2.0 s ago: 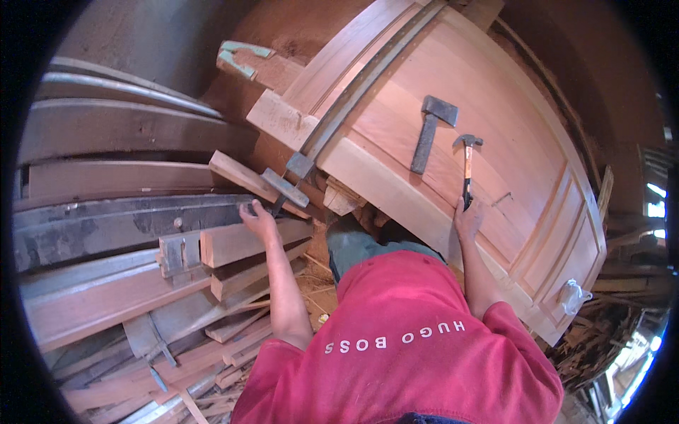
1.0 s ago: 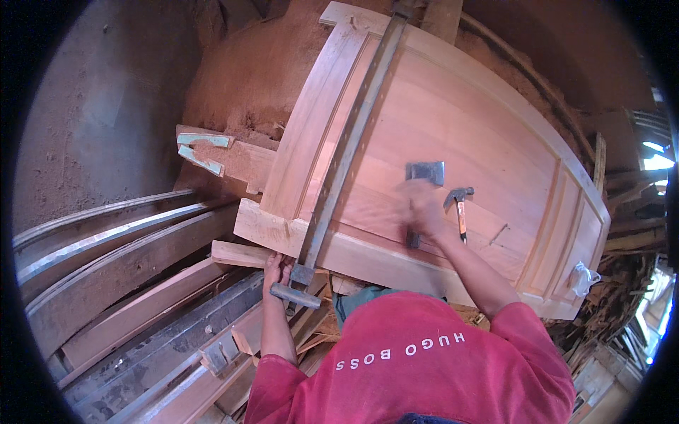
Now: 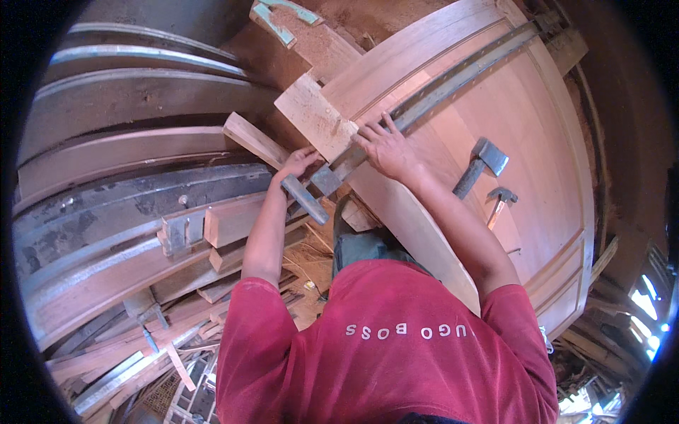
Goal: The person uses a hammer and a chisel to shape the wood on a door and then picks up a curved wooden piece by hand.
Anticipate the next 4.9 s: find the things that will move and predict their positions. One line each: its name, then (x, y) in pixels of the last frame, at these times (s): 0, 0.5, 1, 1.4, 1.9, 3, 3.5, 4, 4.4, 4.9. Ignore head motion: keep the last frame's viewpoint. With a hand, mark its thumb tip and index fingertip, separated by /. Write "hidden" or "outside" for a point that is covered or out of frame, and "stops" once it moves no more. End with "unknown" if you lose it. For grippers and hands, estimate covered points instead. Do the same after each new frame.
long metal bar clamp: (440, 93) (440, 93) (440, 93) (440, 93) (440, 93) (485, 92) (506, 337) (506, 337) (518, 224) (483, 136)
small thin wooden shim: hidden hidden hidden hidden hidden (415, 215) (475, 273) (391, 325) (385, 352) hidden
left hand: (316, 151)/(322, 148) (314, 149)/(317, 150) (240, 196)/(241, 205) (277, 226)/(287, 232) (283, 218)/(291, 225) (322, 175)/(327, 169) (501, 267)/(487, 264) (467, 310)/(472, 291) (394, 182)/(390, 158) (311, 176)/(295, 151)
right hand: (369, 147)/(359, 136) (371, 150)/(358, 134) (504, 25)/(506, 24) outside/(515, 15) (505, 1)/(517, 12) (428, 192)/(424, 185) (451, 289)/(449, 278) (386, 324)/(382, 319) (385, 351)/(378, 349) (437, 305)/(440, 302)

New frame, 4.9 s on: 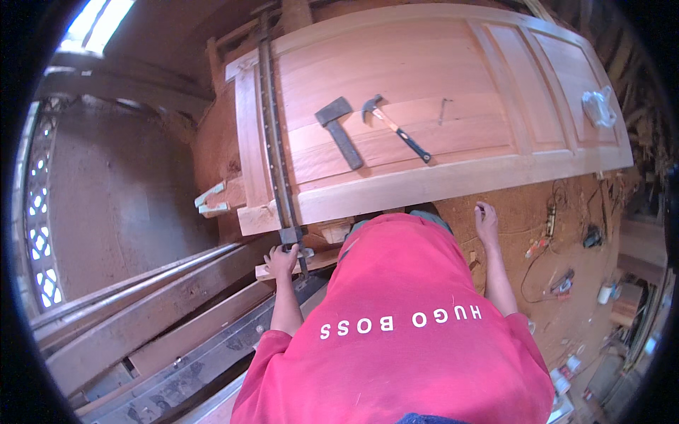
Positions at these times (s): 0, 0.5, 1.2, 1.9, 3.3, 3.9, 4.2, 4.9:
long metal bar clamp: (273, 132) (265, 131) (310, 131) (329, 67) (408, 194) (510, 238) (490, 302) (402, 397)
left hand: (297, 247)/(280, 247) (305, 246)/(288, 251) (345, 225)/(319, 238) (315, 97)/(334, 103) (430, 169)/(442, 162) (480, 218)/(483, 211) (440, 264)/(443, 255) (395, 339)/(391, 327)
right hand: (478, 208)/(479, 203) (432, 214)/(432, 209) (371, 268)/(368, 250) (442, 198)/(445, 188) (595, 143)/(596, 135) unknown

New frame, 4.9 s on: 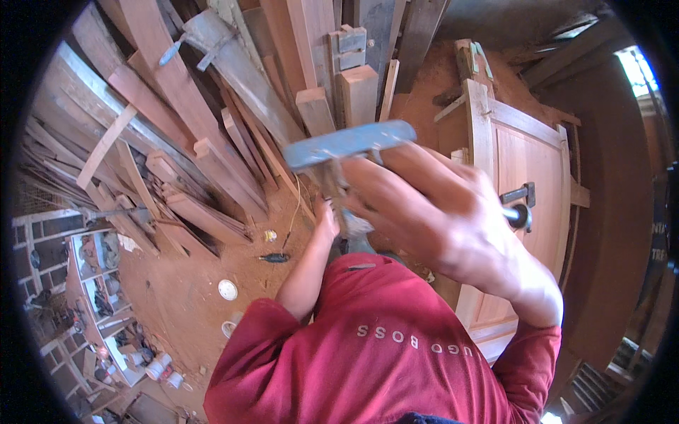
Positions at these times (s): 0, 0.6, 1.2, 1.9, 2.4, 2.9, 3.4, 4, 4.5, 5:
long metal bar clamp: (342, 201) (265, 74) (277, 73) (270, 89) (288, 95) stops
narrow wooden plank: (388, 91) (388, 91) (388, 91) (386, 100) (385, 106) (391, 150) (352, 146) (259, 154) (258, 148) (258, 148)
left hand: (319, 190)/(332, 187) (296, 100)/(271, 97) (290, 71)/(265, 71) (280, 99)/(250, 93) (330, 170)/(307, 163) (334, 227)/(321, 227) (330, 300)/(329, 301) (371, 305)/(373, 305) (400, 292)/(405, 292) (396, 315)/(401, 318)
right hand: (374, 211)/(354, 176) (279, 142)/(267, 115) (467, 262)/(468, 254) (395, 77)/(395, 73) (385, 73)/(392, 65) (400, 139)/(410, 122) (348, 163)/(346, 141) (245, 141)/(250, 124) (248, 193)/(245, 188) (303, 255)/(301, 247)

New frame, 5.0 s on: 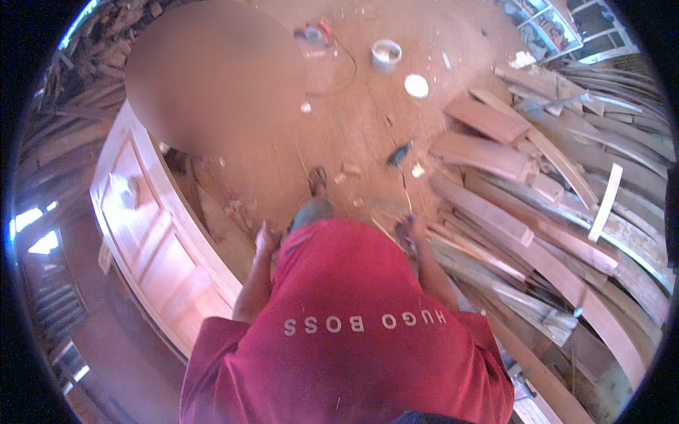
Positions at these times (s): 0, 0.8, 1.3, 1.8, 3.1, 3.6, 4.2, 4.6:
left hand: (280, 230)/(270, 226) (266, 134)/(263, 133) (269, 64)/(264, 70) outside outside outside outside outside
right hand: (401, 216)/(405, 218) (380, 123)/(383, 126) (376, 0)/(378, 2) (376, 11)/(377, 12) outside unknown

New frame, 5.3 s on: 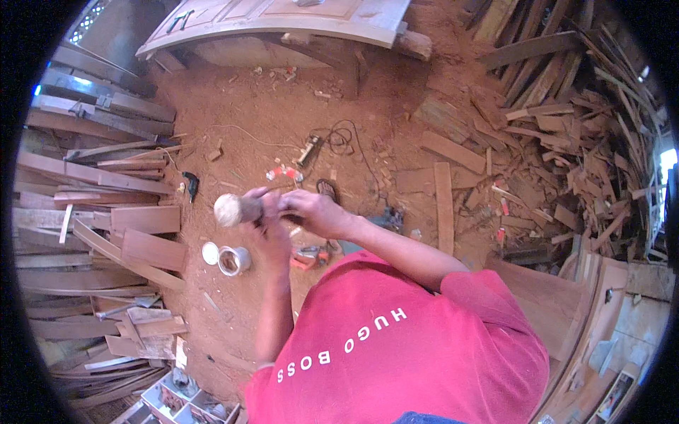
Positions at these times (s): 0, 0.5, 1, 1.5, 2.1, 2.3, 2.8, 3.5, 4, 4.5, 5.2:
claw hammer with orange and black handle: (185, 20) (185, 20) (185, 20) (185, 20) (185, 20) (184, 23) (172, 14) (154, 28) (155, 19) (153, 26) (151, 35)
chisel with wooden handle: (258, 209) (226, 228) (202, 188) (148, 128) (135, 91) (135, 68) (147, 42) stops
left hand: (276, 197)/(269, 189) (235, 226)/(231, 229) (207, 184)/(205, 192) (152, 123)/(151, 127) (138, 88)/(137, 92) (138, 66)/(136, 68) (151, 41)/(151, 39) stops
right hand: (292, 218)/(285, 204) (273, 106)/(273, 102) (213, 75)/(215, 75) (178, 46)/(180, 46) (182, 35)/(186, 29) (185, 35)/(190, 29) (171, 25)/(171, 28) (154, 38)/(154, 40) (157, 26)/(157, 29) (155, 34)/(154, 37) (153, 43)/(153, 45)

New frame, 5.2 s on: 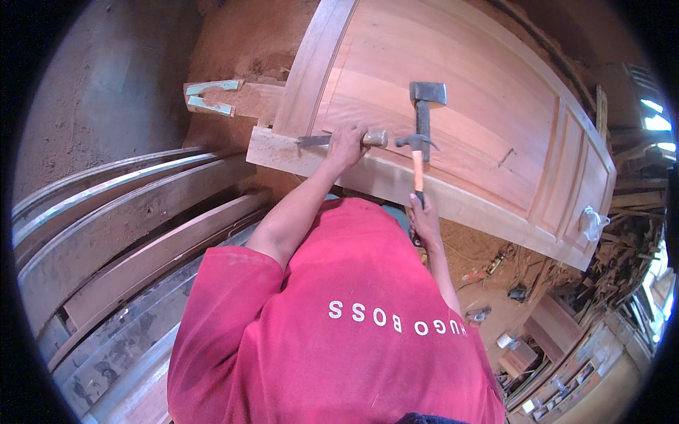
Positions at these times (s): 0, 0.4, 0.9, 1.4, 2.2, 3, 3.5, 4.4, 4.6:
claw hammer with orange and black handle: (418, 178) (457, 174) (418, 157) (424, 159) (408, 146) (425, 136) (478, 63) (431, 28) (418, 23)
chisel with wooden handle: (342, 139) (345, 133) (340, 128) (336, 142) (329, 129) (326, 139) (392, 1) outside outside
left hand: (367, 145)/(363, 134) (369, 136)/(365, 126) (364, 127)/(360, 118) (359, 144)/(358, 131) (354, 129)/(352, 116) (347, 141)/(349, 131) (402, 13)/(411, 10) (396, 5)/(406, 1) (393, 3)/outside
right hand: (414, 195)/(414, 203) (445, 186)/(440, 194) (413, 170)/(413, 179) (417, 177)/(418, 187) (406, 163)/(407, 171) (417, 159)/(419, 169) (460, 88)/(461, 97) (410, 48)/(409, 56) (401, 45)/(402, 51)

